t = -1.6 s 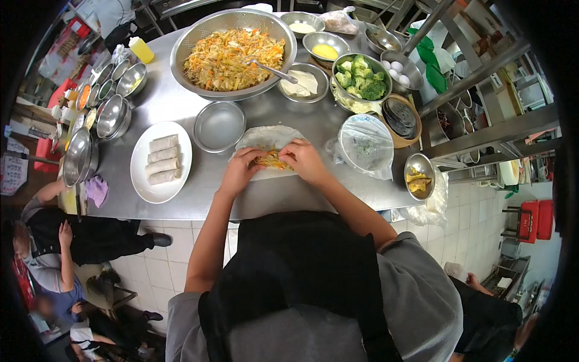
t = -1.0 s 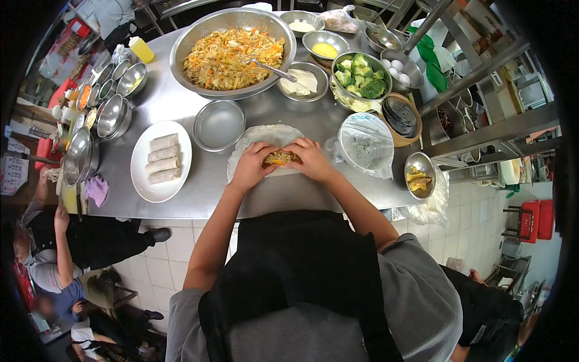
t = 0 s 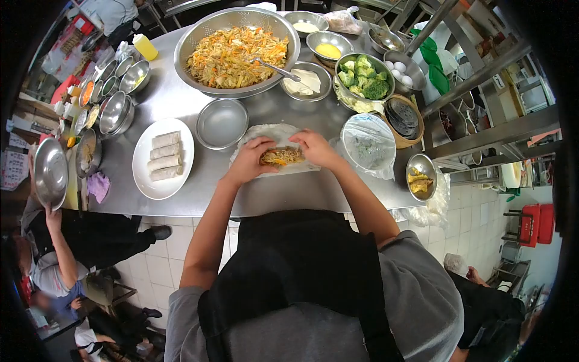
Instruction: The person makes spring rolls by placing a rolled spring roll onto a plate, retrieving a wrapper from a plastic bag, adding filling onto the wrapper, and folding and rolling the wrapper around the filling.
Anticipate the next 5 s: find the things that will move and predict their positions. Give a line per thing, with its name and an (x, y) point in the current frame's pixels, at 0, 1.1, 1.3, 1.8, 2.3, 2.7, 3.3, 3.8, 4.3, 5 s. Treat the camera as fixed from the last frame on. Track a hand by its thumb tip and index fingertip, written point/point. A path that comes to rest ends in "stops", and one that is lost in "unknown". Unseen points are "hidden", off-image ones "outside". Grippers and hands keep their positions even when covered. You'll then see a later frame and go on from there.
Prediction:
left hand: (277, 172)/(278, 145) (264, 165)/(264, 156) (264, 168)/(264, 148) (247, 167)/(242, 157) (263, 170)/(263, 151) (274, 167)/(273, 153) (282, 169)/(281, 148) (280, 172)/(281, 148) (263, 171)/(267, 149) (267, 171)/(266, 148)
right hand: (299, 144)/(289, 141) (293, 168)/(288, 149) (288, 169)/(282, 146) (297, 163)/(292, 143) (295, 164)/(293, 146) (288, 164)/(286, 152) (293, 168)/(291, 148) (294, 169)/(290, 151) (295, 157)/(289, 149) (287, 166)/(283, 146)

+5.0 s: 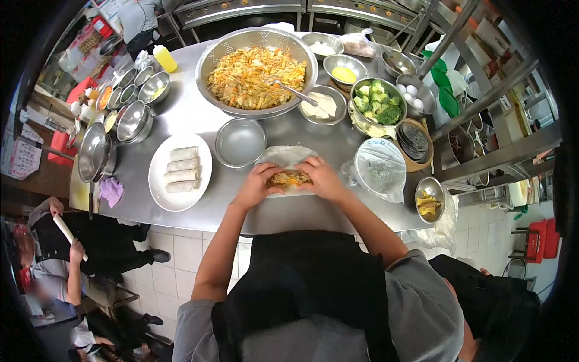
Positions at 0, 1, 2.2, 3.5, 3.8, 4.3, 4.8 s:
spring roll wrapper with vegetable filling: (289, 173) (293, 172) (304, 169) (299, 172) (299, 172) (293, 170) (293, 168)
left hand: (283, 192)/(283, 169) (259, 190)/(248, 187) (289, 187)/(283, 177) (289, 189)/(293, 173) (288, 190)/(293, 172) (287, 191)/(296, 170) (286, 192)/(299, 176)
right hand: (302, 187)/(299, 168) (277, 187)/(275, 169) (288, 183)/(280, 153) (327, 176)/(331, 172) (320, 175)/(325, 162) (301, 182)/(300, 160) (298, 173)/(292, 153)

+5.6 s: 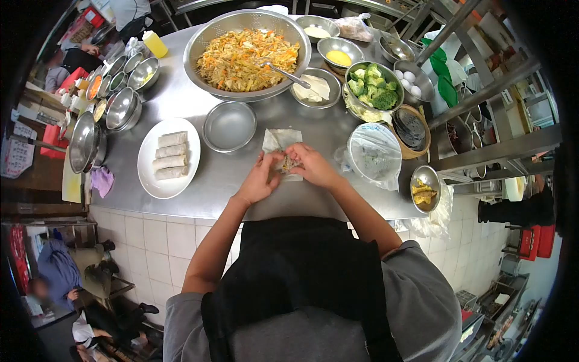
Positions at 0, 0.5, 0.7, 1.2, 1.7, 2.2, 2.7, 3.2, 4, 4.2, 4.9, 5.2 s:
left hand: (279, 175)/(284, 161) (287, 166)/(285, 162) (287, 167)/(284, 160) (285, 169)/(280, 156) (287, 173)/(286, 163) (286, 174)/(287, 166) (287, 176)/(288, 166) (281, 184)/(288, 163) (277, 181)/(280, 162) (279, 179)/(281, 160) (278, 166)/(283, 157) (277, 164)/(287, 157)
right hand: (292, 171)/(289, 153) (300, 158)/(294, 143) (296, 157)/(286, 146) (291, 158)/(286, 152) (290, 157)/(288, 152) (298, 185)/(295, 176) (297, 181)/(296, 175) (297, 172)/(298, 167) (294, 181)/(295, 169) (293, 183)/(292, 169) (294, 168)/(294, 164) (293, 163)/(294, 159)

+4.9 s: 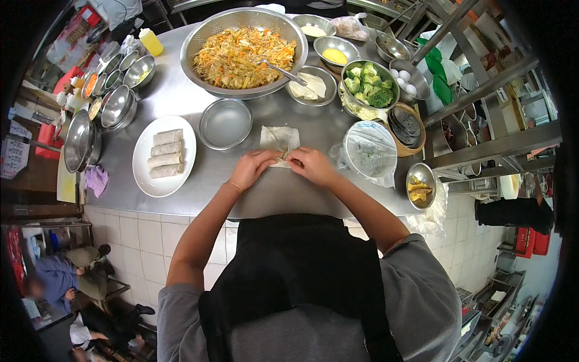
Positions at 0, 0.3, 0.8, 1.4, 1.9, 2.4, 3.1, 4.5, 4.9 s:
left hand: (274, 163)/(279, 154) (273, 162)/(283, 154) (275, 159)/(283, 153) (274, 153)/(272, 146) (268, 161)/(268, 156) (269, 163)/(274, 153) (278, 167)/(284, 148) (280, 156)/(284, 147) (281, 152)/(283, 146)
right hand: (291, 165)/(290, 161) (290, 160)/(290, 157) (288, 179)/(283, 164) (280, 169)/(279, 150) (279, 166)/(280, 154) (280, 166)/(280, 155) (285, 156)/(284, 135) (290, 152)/(291, 148) (293, 148)/(295, 143)

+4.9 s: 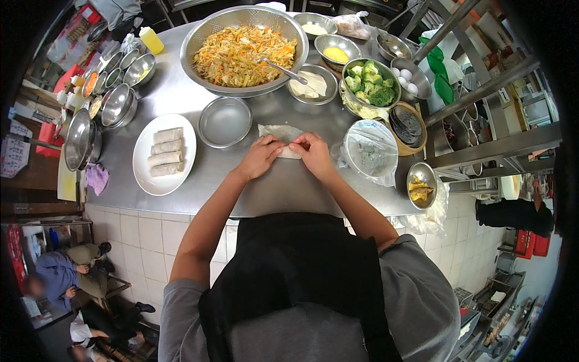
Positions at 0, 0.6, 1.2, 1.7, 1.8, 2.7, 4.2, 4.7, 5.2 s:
left hand: (281, 151)/(283, 145) (281, 152)/(281, 139) (274, 156)/(277, 143) (259, 151)/(271, 139) (258, 143)/(270, 136) (272, 145)/(273, 134) (282, 162)/(286, 148) (275, 166)/(292, 150) (277, 165)/(294, 150)
right hand: (293, 146)/(295, 142) (286, 162)/(284, 145) (280, 159)/(283, 139) (276, 160)/(274, 144) (275, 161)/(273, 145) (279, 166)/(277, 152) (309, 139)/(302, 134) (301, 144)/(300, 139) (292, 146)/(292, 143)

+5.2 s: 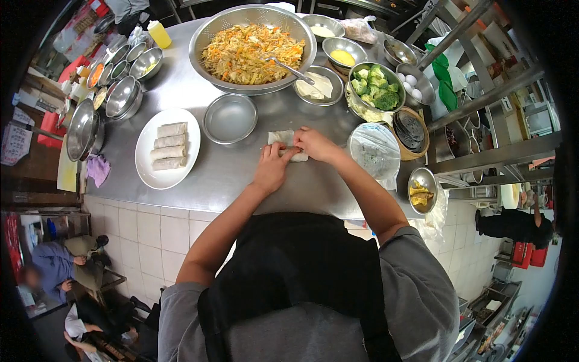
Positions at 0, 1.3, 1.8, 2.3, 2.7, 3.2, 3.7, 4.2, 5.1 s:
left hand: (281, 164)/(298, 150) (283, 159)/(283, 145) (280, 154)/(278, 148) (280, 160)/(285, 146) stops
right hand: (296, 145)/(296, 143) (296, 161)/(294, 150) (296, 155)/(298, 149) (296, 152)/(297, 147) (300, 139)/(294, 135) (245, 127)/(242, 127) (273, 125)/(257, 128) (286, 136)/(273, 135) (294, 133)/(281, 138)

